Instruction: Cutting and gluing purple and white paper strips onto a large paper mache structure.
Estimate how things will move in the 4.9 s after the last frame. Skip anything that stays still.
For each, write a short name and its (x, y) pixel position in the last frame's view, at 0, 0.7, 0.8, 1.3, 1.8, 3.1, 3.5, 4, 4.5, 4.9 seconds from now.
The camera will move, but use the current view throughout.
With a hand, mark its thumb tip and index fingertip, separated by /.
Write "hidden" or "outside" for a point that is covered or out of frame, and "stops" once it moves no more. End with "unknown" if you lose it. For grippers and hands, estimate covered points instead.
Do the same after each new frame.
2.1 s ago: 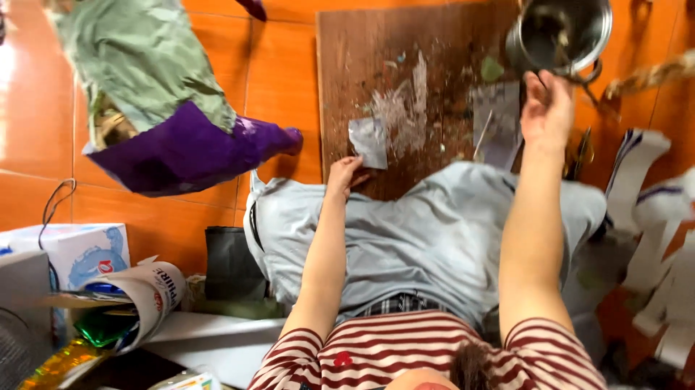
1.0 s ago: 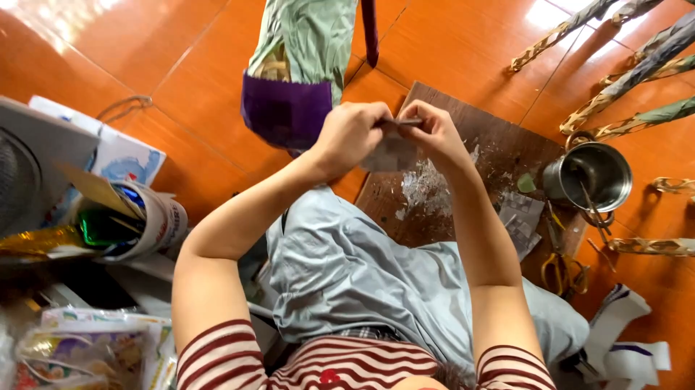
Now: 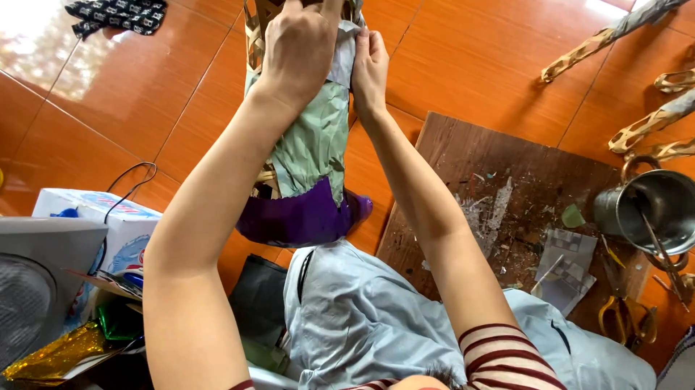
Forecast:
small grey patterned paper piece: (343, 56) (343, 60) (344, 61) (342, 56) (340, 47) (365, 94) stops
small grey patterned paper piece: (565, 265) (565, 265) (565, 265) (565, 265) (565, 265) (565, 265) (606, 281) (465, 257) (449, 251) (445, 253)
thin wooden glue stick: (656, 242) (656, 242) (656, 242) (656, 242) (656, 242) (656, 242) (656, 242) (656, 242) (689, 230) (673, 229)
left hand: (332, 19)/outside (346, 8)/(336, 9) (339, 11)/(335, 14) (322, 10)/(325, 11) (318, 13)/(323, 13) (430, 280)/(436, 276) (424, 280)/(432, 275) (453, 279)/(460, 273) (440, 267)/(443, 258) (441, 275)/(441, 259)
right hand: (364, 29)/(350, 38) (365, 27)/(351, 43) (365, 27)/(352, 44) (362, 45)/(358, 38) (352, 78)/(324, 80) (549, 302)/(581, 298) (580, 300)/(591, 300) (450, 305)/(460, 293) (687, 274)/outside (692, 266)/outside

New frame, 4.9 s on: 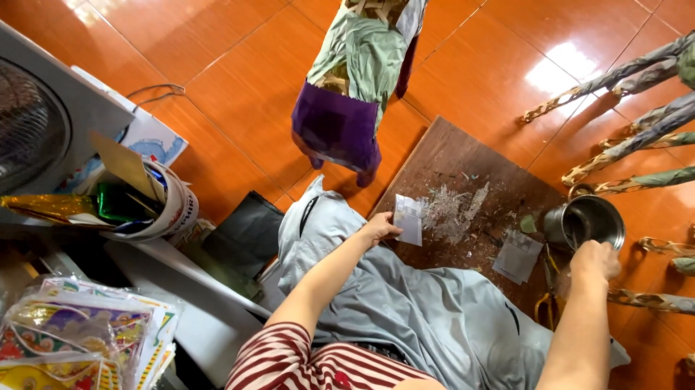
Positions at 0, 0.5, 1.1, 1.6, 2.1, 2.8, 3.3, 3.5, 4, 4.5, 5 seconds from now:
small grey patterned paper piece: (408, 220) (400, 215) (419, 223) (426, 232) (430, 222) (425, 224) stops
thin wooden glue stick: (578, 241) (609, 241) (464, 243) (443, 230) (427, 249) (436, 241) (436, 222) (454, 228) (455, 219) (462, 221) (455, 255)
left hand: (403, 230)/(406, 218) (396, 222)/(400, 216) (416, 226)/(419, 218) (424, 235)/(425, 227) (419, 217)/(424, 220) (415, 219)/(422, 222) stops
right hand: (585, 253)/(589, 251) (614, 261)/(621, 268) (470, 278)/(474, 264) (456, 259)/(454, 246) (444, 281)/(441, 268) (450, 275)/(445, 260) (442, 254)/(441, 243) (458, 260)/(457, 249) (456, 259)/(455, 247) (466, 256)/(464, 243) (457, 294)/(455, 285)

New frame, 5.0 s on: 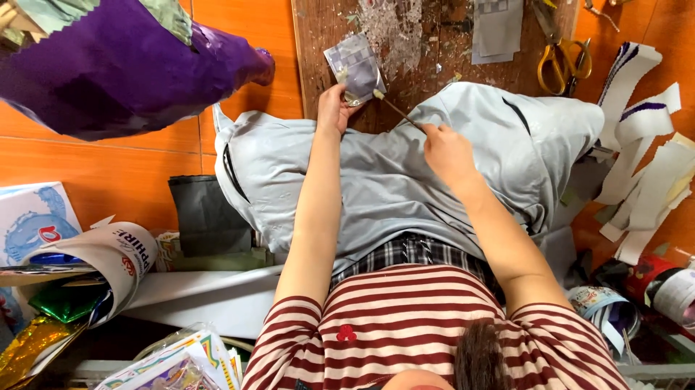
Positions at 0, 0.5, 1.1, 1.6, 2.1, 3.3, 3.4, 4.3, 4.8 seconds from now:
paper mache horse on bamboo frame: (109, 54) (109, 54) (109, 54) (109, 54) (109, 54) outside outside outside outside
small grey patterned paper piece: (355, 68) (356, 74) (354, 77) (387, 85) (396, 91) (93, 201) (3, 92) outside outside
thin wooden glue stick: (399, 110) (415, 107) outside outside stops
left hand: (343, 83)/(351, 82) (345, 84)/(353, 81) (355, 78)/(361, 75) (362, 83)/(376, 72) (190, 117)/(187, 108) (360, 51)/(322, 52) (364, 54)/(325, 52) outside outside
right hand: (430, 138)/(423, 130) (444, 134)/(437, 127) outside (402, 77)/(388, 25) (424, 43)/(416, 35) outside outside outside outside

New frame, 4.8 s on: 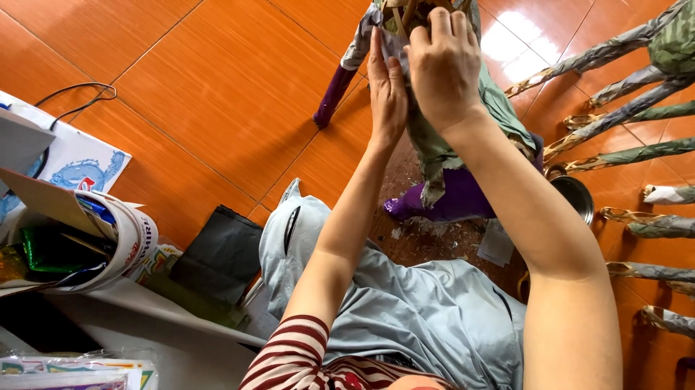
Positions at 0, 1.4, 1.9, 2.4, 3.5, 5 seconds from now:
paper mache horse on bamboo frame: (456, 135) (456, 135) (456, 135) (446, 120) (328, 93) (378, 83)
small grey patterned paper piece: (395, 52) (405, 48) (407, 63) (407, 63) hidden hidden
left hand: (391, 58)/(375, 28) (384, 67)/(371, 42) (390, 177)/(387, 159) (416, 230)/(407, 202) (298, 168)/(296, 162) (430, 226)/(432, 223)
right hand: (408, 45)/(422, 42) (423, 37)/outside (509, 31)/outside (471, 172)/(472, 158) (422, 201)/(414, 195) outside

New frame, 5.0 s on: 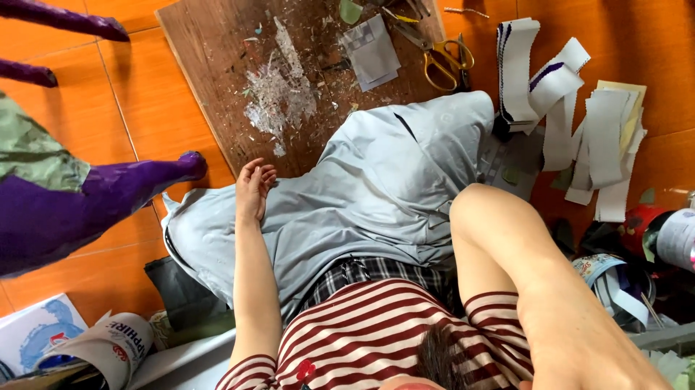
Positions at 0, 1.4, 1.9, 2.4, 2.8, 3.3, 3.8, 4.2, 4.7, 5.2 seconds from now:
purple and white paper strip: (558, 80) (596, 133) (309, 187) (246, 200) (254, 176) (242, 191) (221, 217) (235, 191) (230, 173) (234, 170)
left hand: (258, 166)/(261, 159) (273, 178)/(272, 175) (264, 156)/(311, 138) (227, 179)/(168, 136) (251, 199)/(193, 157) (185, 188)/(231, 155) (169, 210)/(178, 172) (222, 218)/(238, 192) (205, 185)/(184, 154) (222, 188)/(188, 151)
right hand: (570, 101)/(563, 108) (648, 131)/(647, 130) (305, 245)/(292, 246) (288, 275)/(255, 251) (252, 177)/(248, 171) (280, 245)/(272, 254) (308, 287)/(291, 286) (238, 125)/(208, 153) (238, 159)/(215, 125) (254, 148)/(220, 130)

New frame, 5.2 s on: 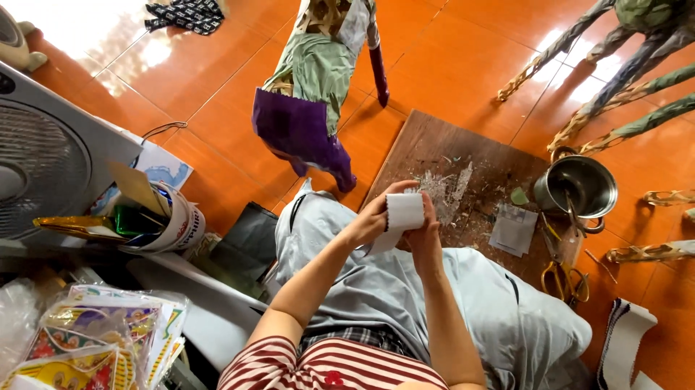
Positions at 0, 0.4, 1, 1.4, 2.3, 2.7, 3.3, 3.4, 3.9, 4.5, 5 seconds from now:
purple and white paper strip: (402, 214) (399, 237) (388, 227) (375, 219) (360, 246) (362, 246) (385, 195) (378, 185) (351, 190) (357, 194) (368, 206)
yellow-handled scissors: (556, 269) (556, 269) (556, 269) (556, 269) (557, 288) (571, 291) (442, 246) (430, 250) (400, 249) stops
left hand: (403, 214)/(419, 183) (402, 222)/(424, 191) (388, 199)/(403, 188) (362, 160)/(380, 160) (371, 202)/(379, 204) (371, 209)/(381, 208) (380, 184)/(392, 172) (373, 182)/(377, 164) (353, 185)/(348, 149) (358, 193)/(359, 157) (361, 213)/(382, 180)
right hand: (440, 218)/(426, 193) (413, 225)/(418, 202) (395, 219)/(395, 209) (390, 252)/(390, 238) (569, 298)/(576, 296) (580, 305)/(598, 302) (445, 262)/(452, 234) (424, 259)/(430, 233) (394, 273)/(382, 238) (405, 262)/(385, 236) (423, 249)/(378, 240)

